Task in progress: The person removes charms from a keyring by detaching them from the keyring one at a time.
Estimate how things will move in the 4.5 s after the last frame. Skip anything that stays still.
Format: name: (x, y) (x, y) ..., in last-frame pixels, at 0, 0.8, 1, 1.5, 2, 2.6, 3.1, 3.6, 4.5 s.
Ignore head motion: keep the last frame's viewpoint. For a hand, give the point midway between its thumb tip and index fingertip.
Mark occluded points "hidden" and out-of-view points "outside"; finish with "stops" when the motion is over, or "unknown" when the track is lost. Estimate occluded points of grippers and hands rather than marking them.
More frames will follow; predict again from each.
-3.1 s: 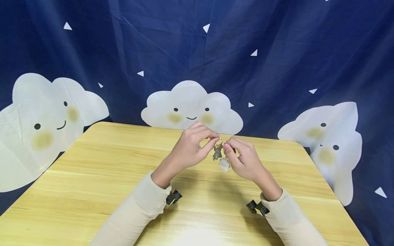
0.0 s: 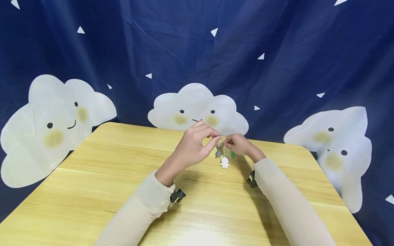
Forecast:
metal key: (220, 147) (220, 147) (220, 147) (218, 146) (217, 146) (217, 146) (217, 149) (220, 153) (216, 158)
left hand: (219, 137) (220, 138) (219, 138) (217, 136) (216, 136) (216, 137) (218, 139) (218, 144) (216, 151)
right hand: (224, 146) (225, 148) (226, 147) (225, 143) (221, 151) (220, 156) (225, 146) (225, 148) (224, 153)

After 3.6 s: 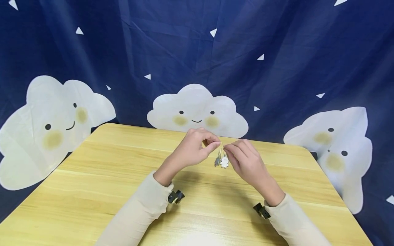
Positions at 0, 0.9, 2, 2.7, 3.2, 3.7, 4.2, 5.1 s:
left hand: (218, 145) (216, 152) (217, 146) (223, 155) (219, 146) (221, 146) (223, 146) (220, 144)

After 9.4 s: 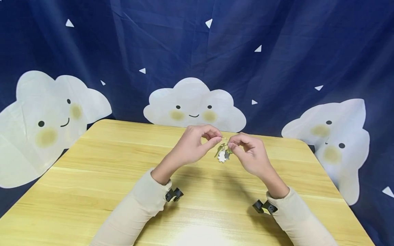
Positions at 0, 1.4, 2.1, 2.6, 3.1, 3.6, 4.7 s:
metal key: (219, 150) (217, 148) (215, 150) (211, 154) (215, 154) (217, 154) (220, 151)
left hand: (220, 140) (221, 141) (218, 145) (217, 149) (218, 147) (219, 148) (219, 141)

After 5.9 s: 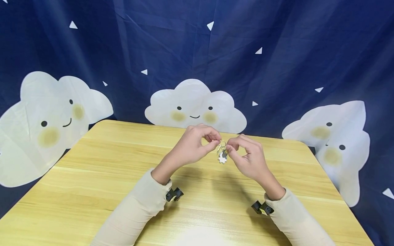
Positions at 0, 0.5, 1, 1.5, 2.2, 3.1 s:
metal key: (219, 150) (217, 151) (216, 152) (216, 154) (206, 163) (205, 154)
left hand: (219, 142) (218, 142) (218, 145) (215, 144) (205, 156) (200, 152)
right hand: (227, 147) (225, 149) (224, 150) (224, 147) (215, 157) (213, 152)

